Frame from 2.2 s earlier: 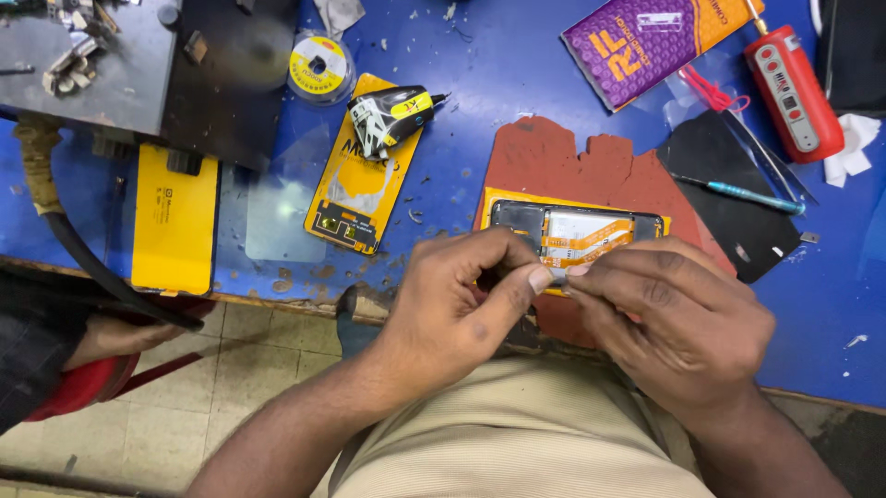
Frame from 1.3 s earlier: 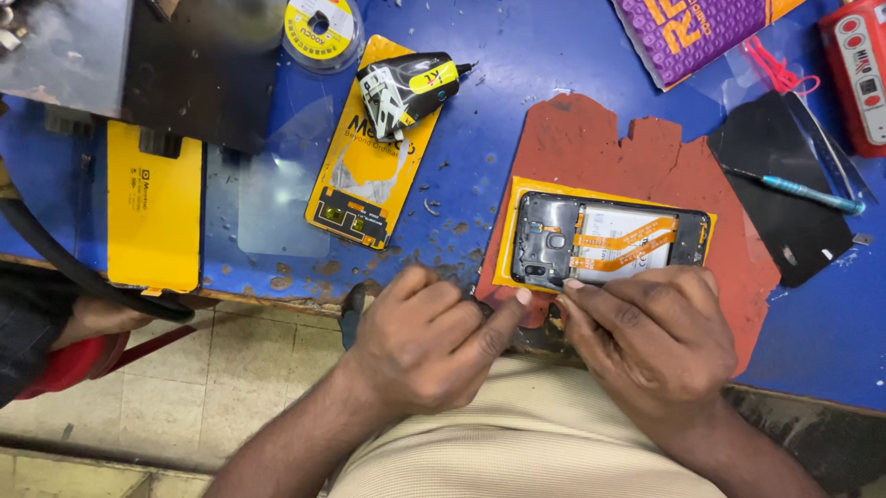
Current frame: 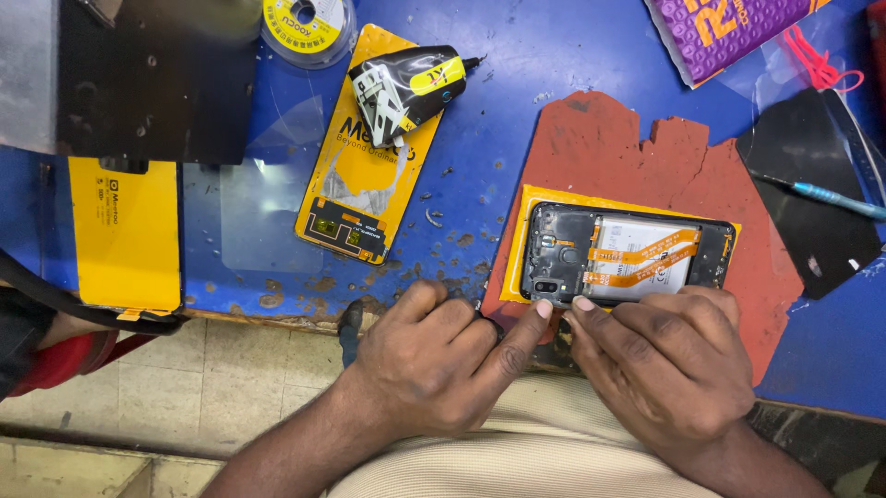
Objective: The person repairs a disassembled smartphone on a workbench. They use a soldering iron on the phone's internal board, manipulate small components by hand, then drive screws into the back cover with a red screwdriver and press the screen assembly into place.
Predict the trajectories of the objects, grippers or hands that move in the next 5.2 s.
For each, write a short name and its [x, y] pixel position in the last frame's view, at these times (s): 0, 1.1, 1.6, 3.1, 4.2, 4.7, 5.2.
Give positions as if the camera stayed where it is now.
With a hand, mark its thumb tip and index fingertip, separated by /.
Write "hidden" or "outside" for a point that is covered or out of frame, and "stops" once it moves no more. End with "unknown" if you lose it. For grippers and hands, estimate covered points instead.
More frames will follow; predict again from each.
left hand: [512, 345]/[540, 304] [504, 345]/[538, 298] [513, 340]/[543, 296] [525, 340]/[564, 299] [526, 348]/[559, 307] [508, 347]/[541, 302] [497, 361]/[532, 315]
right hand: [579, 320]/[587, 305] [587, 321]/[592, 306] [585, 336]/[579, 304] [603, 331]/[608, 312] unknown

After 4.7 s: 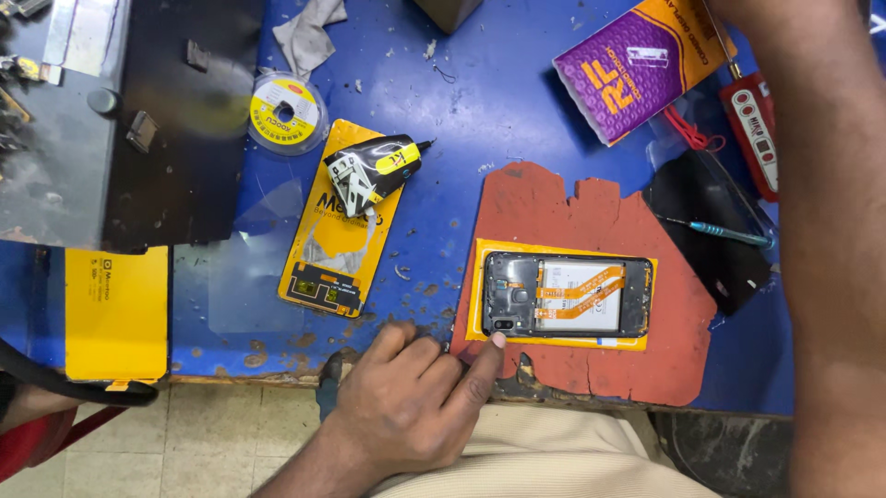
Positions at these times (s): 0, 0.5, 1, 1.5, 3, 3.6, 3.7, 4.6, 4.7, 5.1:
tiny dark phone component: hidden hidden hidden [559, 342] hidden hidden hidden [560, 359] stops
left hand: [472, 379]/[495, 337] [464, 392]/[487, 348] [570, 359]/[565, 331] [540, 363]/[554, 352] [497, 381]/[520, 366] [503, 388]/[521, 367] [510, 392]/[521, 367] [543, 367]/[536, 355] stops

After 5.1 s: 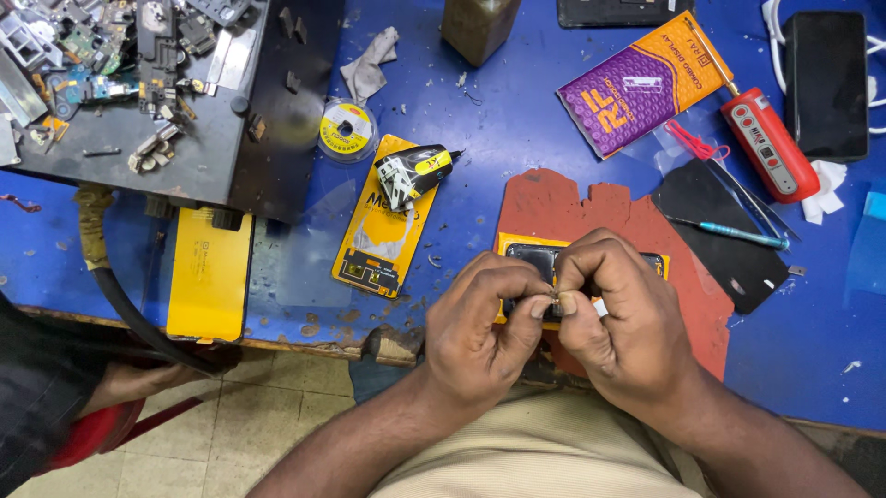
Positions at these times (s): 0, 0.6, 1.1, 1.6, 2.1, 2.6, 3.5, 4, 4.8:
red electric tool with metal shaft: [768, 145] [768, 145] [768, 145] [768, 145] [768, 145] [768, 145] [830, 122] [765, 237] [745, 372]
tiny dark phone component: [555, 296] [552, 300] [541, 297] [539, 304] [549, 307] [533, 281] [514, 269] hidden hidden
left hand: [546, 295]/[532, 286] [536, 305]/[532, 288] [533, 306]/[529, 295] [526, 302]/[523, 294] [537, 309]/[526, 298] [520, 289]/[521, 291] [511, 277]/[494, 276] [528, 216]/[530, 208] [654, 316]/[659, 291]
right hand: [559, 296]/[574, 287] [550, 296]/[573, 284] [534, 301]/[565, 285] [537, 299]/[562, 289] [552, 313]/[570, 302] [767, 258]/[741, 269] [787, 155]/[843, 106] [723, 256]/[761, 194] [702, 408]/[697, 320]

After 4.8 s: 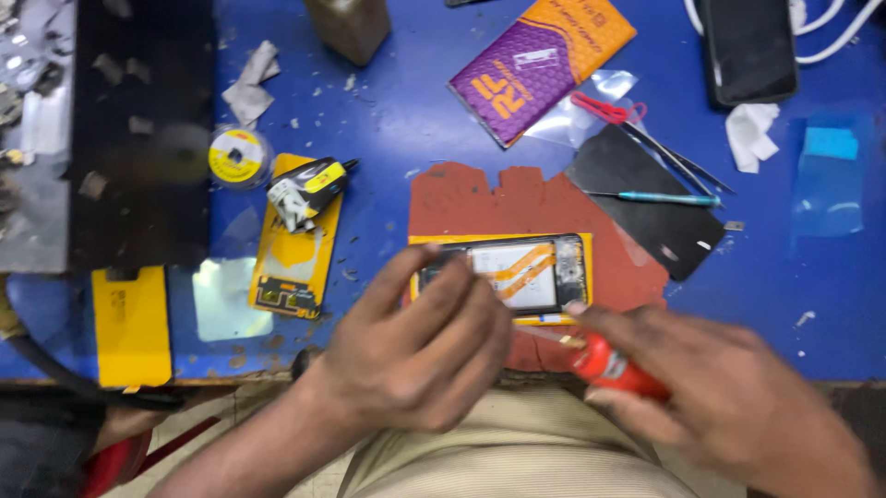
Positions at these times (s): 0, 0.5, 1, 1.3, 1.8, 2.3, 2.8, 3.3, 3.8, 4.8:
red electric tool with metal shaft: [613, 367] [611, 395] [688, 309] [650, 312] [636, 292] [573, 302] [558, 306] [557, 313] [535, 321] [525, 331]
tiny dark phone component: hidden hidden hidden hidden [480, 209] [450, 252] [435, 253] [416, 261] [418, 272] [408, 282]
left hand: [494, 327]/[493, 301] [302, 331]/[299, 306] [346, 240]/[365, 209] [455, 200]/[457, 200] [474, 211]/[477, 196] [435, 256]/[439, 248] [425, 260]/[415, 257] [413, 272]/[395, 264] [420, 288]/[395, 279] [409, 296]/[387, 287]
right hand: [593, 402]/[583, 310] [598, 442]/[577, 368] [647, 315]/[697, 251] [616, 316]/[656, 254] [613, 309]/[633, 241] [566, 324]/[575, 258] [553, 324]/[565, 262] [548, 329]/[560, 266] [528, 333]/[540, 273] [522, 349]/[528, 287]

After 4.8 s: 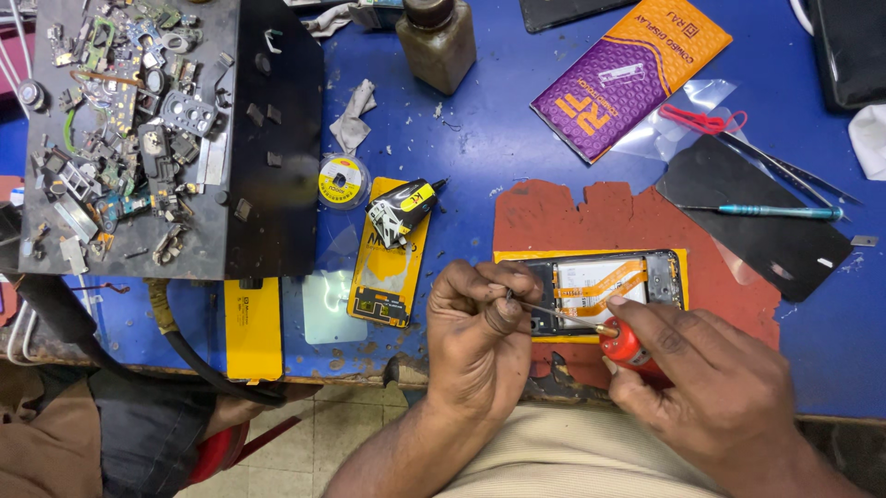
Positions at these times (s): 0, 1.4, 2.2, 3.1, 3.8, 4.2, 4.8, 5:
red electric tool with metal shaft: [630, 346] [649, 349] [645, 351] [654, 344] [663, 337] [659, 335] [645, 326] [646, 327]
tiny dark phone component: [508, 295] [519, 291] [524, 298] [525, 303] [517, 285] [513, 284] [529, 297] [530, 299]
left hand: [510, 308]/[488, 299] [511, 309]/[499, 295] [520, 303]/[503, 293] [519, 301]/[505, 288] [509, 287]/[499, 278] [506, 283]/[504, 275] [529, 306]/[526, 284] [530, 308]/[527, 288]
right hand: [618, 365]/[626, 303] [620, 364]/[643, 300] [619, 364]/[637, 302] [634, 360]/[649, 302] [640, 352]/[658, 295] [638, 351]/[655, 293] [638, 339]/[645, 291] [643, 336]/[649, 295]

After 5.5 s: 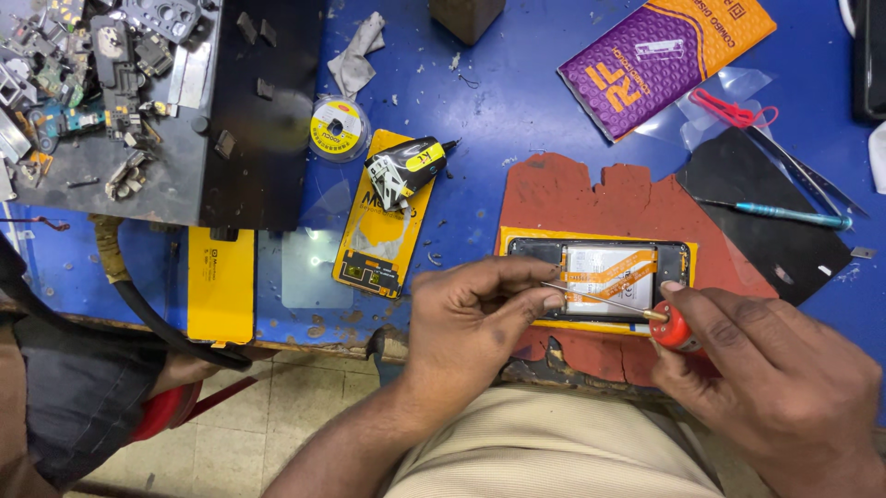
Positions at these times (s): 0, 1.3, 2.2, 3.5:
red electric tool with metal shaft: [671, 328] [685, 332] [693, 344] [707, 349]
tiny dark phone component: [551, 286] [560, 298] [565, 309] [577, 315]
left hand: [555, 295]/[554, 272] [561, 308]/[562, 276] [562, 314]/[568, 291] [572, 321]/[578, 295]
right hand: [665, 331]/[684, 292] [675, 344]/[695, 299] [683, 361]/[693, 306] [699, 359]/[711, 306]

